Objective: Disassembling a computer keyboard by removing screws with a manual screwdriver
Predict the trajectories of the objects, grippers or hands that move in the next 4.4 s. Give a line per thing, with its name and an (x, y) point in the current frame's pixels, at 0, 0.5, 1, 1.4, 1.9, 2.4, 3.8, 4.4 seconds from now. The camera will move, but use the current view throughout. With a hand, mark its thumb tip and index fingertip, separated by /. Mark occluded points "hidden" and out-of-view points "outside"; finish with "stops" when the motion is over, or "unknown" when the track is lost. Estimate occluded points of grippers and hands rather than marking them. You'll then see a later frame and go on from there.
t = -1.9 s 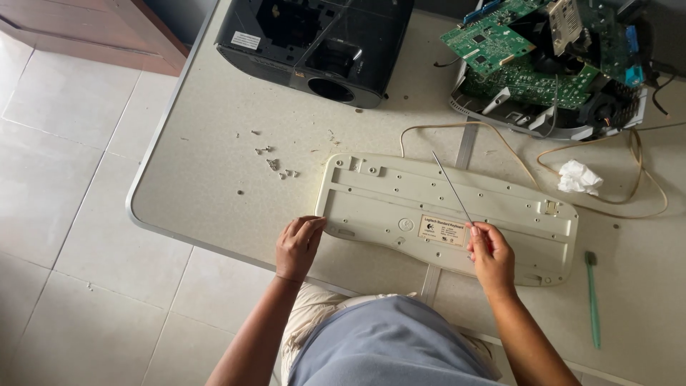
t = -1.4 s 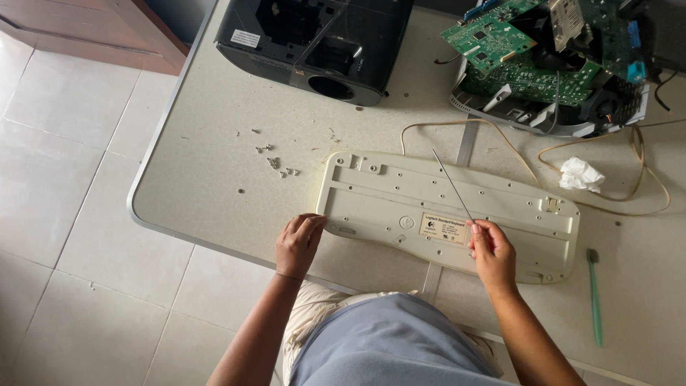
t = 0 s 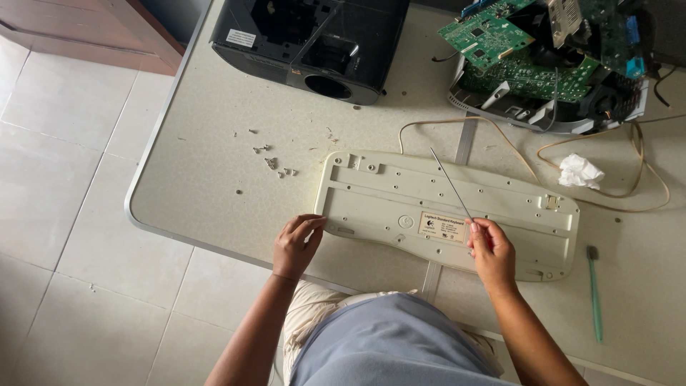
red-handled screwdriver: (466, 209) (460, 209) (408, 215) (343, 207) (337, 210) (335, 212) (308, 223) hidden
left hand: (319, 225)/(325, 221) (325, 228)/(317, 212) (330, 225)/(317, 207) (329, 221)/(316, 212) (331, 222)/(321, 218) (330, 221)/(321, 218) (319, 234)/(313, 219) (319, 229)/(314, 219)
right hand: (475, 225)/(469, 221) (469, 228)/(468, 218) (424, 219)/(420, 207) (346, 209)/(341, 196) (333, 215)/(330, 201) (329, 216)/(326, 204) (296, 239)/(302, 224) (311, 220)/(293, 210)

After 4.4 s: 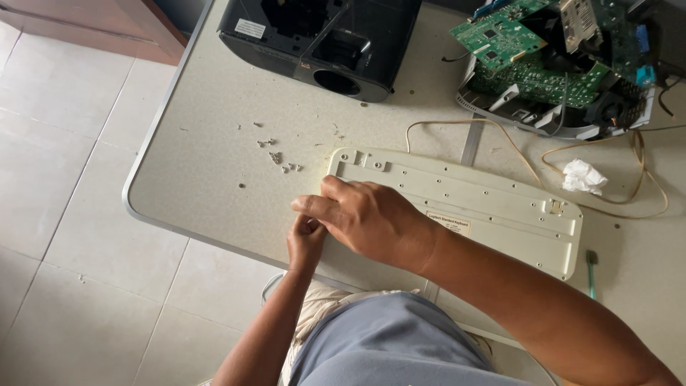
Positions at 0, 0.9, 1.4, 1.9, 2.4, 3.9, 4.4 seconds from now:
left hand: (322, 225)/(318, 215) (325, 225)/(319, 211) (329, 227)/(319, 217) (330, 225)/(319, 211) (328, 230)/(315, 211) (327, 231)/(312, 210) (319, 226)/(316, 233)
right hand: (324, 215)/(305, 205) (307, 231)/(322, 215) (313, 222)/(298, 207) (332, 221)/(313, 211) (307, 223)/(323, 218) (299, 225)/(315, 213) (312, 236)/(303, 224)

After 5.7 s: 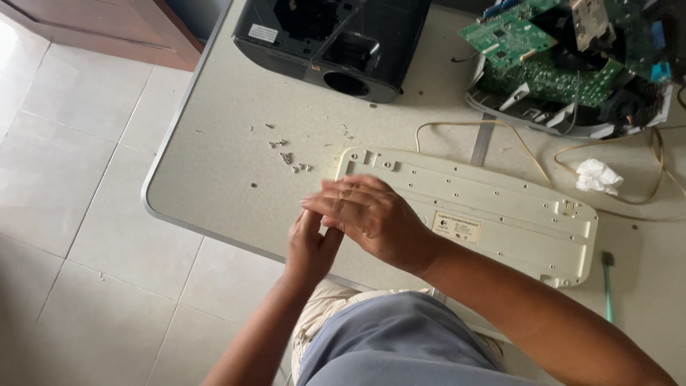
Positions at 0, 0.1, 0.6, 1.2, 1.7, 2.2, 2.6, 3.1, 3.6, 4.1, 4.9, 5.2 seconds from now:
red-handled screwdriver: hidden hidden (324, 205) (314, 184) (330, 193) (343, 209) (356, 227) (469, 273) (470, 267) (471, 269) (475, 273) (483, 278)
left hand: (333, 221)/(333, 210) (339, 208)/(333, 201) (338, 199)/(343, 193) (303, 162)/(322, 138) (326, 185)/(344, 199) (333, 200)/(355, 200) (404, 251)/(413, 248) (457, 272)/(472, 253) (284, 178)/(282, 177) (292, 169)/(289, 169) (371, 194)/(367, 190) (398, 218)/(396, 217)
right hand: (317, 221)/(301, 201) (325, 229)/(305, 190) (386, 247)/(393, 197) (389, 241)/(393, 197) (390, 239)/(392, 196) (392, 240)/(394, 197) (393, 245)/(395, 208) (458, 271)/(452, 258) (481, 276)/(468, 269) (482, 279)/(469, 270) (488, 282)/(477, 274) (494, 286)/(484, 279)

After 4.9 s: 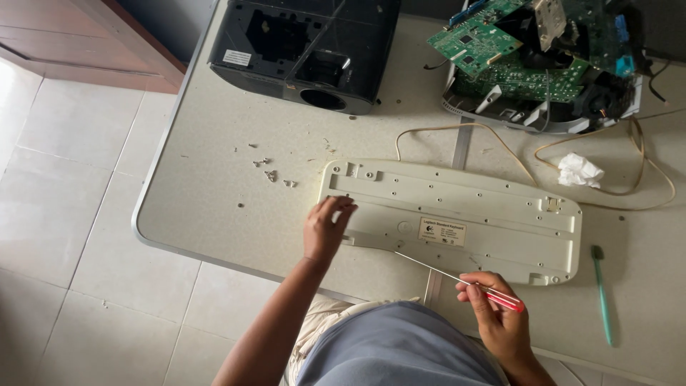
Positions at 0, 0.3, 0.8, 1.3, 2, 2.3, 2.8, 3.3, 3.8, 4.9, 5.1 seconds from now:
red-handled screwdriver: (461, 280) (469, 285) (482, 287) (483, 294) (516, 252) (519, 252) (519, 250) (517, 250) (496, 273) (532, 285) (529, 283)
left hand: (355, 207)/(350, 204) (384, 229)/(381, 228) (404, 246)/(401, 247) (401, 246)/(401, 248) (402, 246)/(402, 247) (401, 247)/(404, 247) (402, 249)/(405, 249) (402, 247)/(410, 237) (404, 245)/(404, 242) (420, 252)/(424, 246) (417, 252)/(422, 247)
right hand: (473, 288)/(463, 281) (480, 293)/(470, 285) (498, 295)/(486, 289) (496, 302)/(486, 294) (563, 262)/(536, 255) (559, 264)/(536, 256) (557, 265)/(537, 255) (556, 262)/(536, 253) (528, 280)/(506, 276) (575, 297)/(547, 290) (572, 290)/(544, 287)

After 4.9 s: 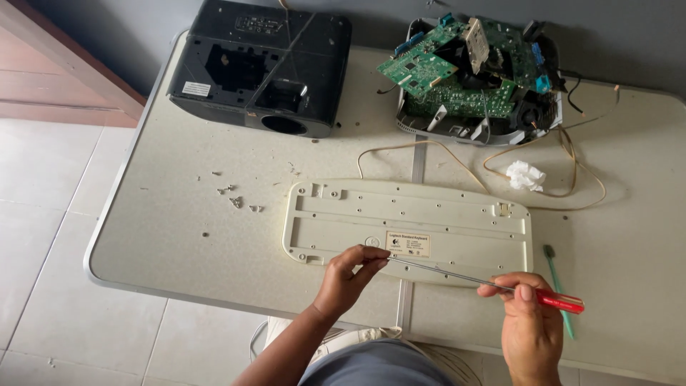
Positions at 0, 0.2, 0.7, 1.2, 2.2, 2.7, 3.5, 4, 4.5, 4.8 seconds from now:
red-handled screwdriver: (488, 283) (485, 281) (490, 267) (439, 274) (403, 270) (392, 271) (379, 266) (369, 262) (385, 268) (384, 258)
small silver screw: (388, 257) (386, 259) (392, 267) (371, 255) hidden hidden hidden hidden hidden hidden
left hand: (383, 263)/(386, 256) (380, 262)/(384, 257) (388, 270)/(392, 264) (358, 271)/(354, 249) (358, 264)/(359, 252) (357, 263)/(360, 251) (365, 257)/(364, 259) (364, 257)/(366, 256) (369, 264)/(366, 257) (383, 268)/(375, 245)
right hand: (525, 289)/(501, 286) (522, 283)/(498, 283) (523, 262)/(502, 268) (446, 276)/(435, 273) (399, 271)/(401, 269) (381, 274)/(389, 267) (393, 274)/(372, 255) (384, 278)/(357, 270) (369, 265)/(402, 272) (373, 266)/(364, 233)

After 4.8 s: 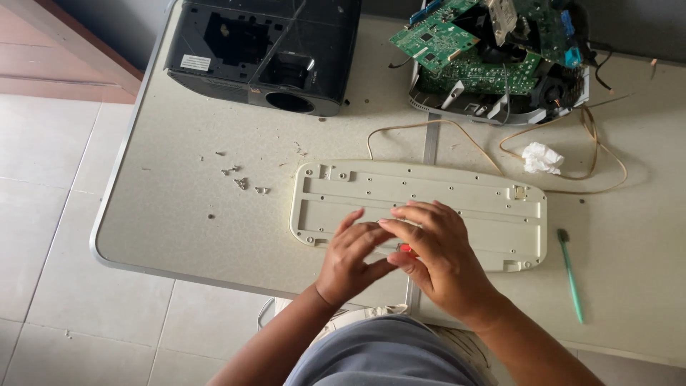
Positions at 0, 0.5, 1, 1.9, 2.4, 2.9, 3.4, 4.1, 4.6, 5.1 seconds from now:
red-handled screwdriver: (405, 249) hidden hidden (406, 263) (403, 251) (402, 254) (401, 258) (402, 257) (403, 257) hidden
left hand: (400, 257)/(392, 233) (406, 260)/(409, 244) (406, 269)/(404, 251) (406, 263)/(405, 248) (405, 255)/(401, 243) (406, 267)/(399, 251) (400, 261)/(399, 249) (399, 263)/(388, 257) (395, 258)/(402, 245) (398, 262)/(393, 255)
right hand: (393, 258)/(384, 222) (412, 268)/(398, 258) (413, 273)/(394, 252) (416, 266)/(402, 253) (394, 255)/(410, 247) (413, 274)/(392, 256) (383, 266)/(400, 249) (400, 272)/(387, 253) (394, 262)/(405, 247) (399, 274)/(383, 259)

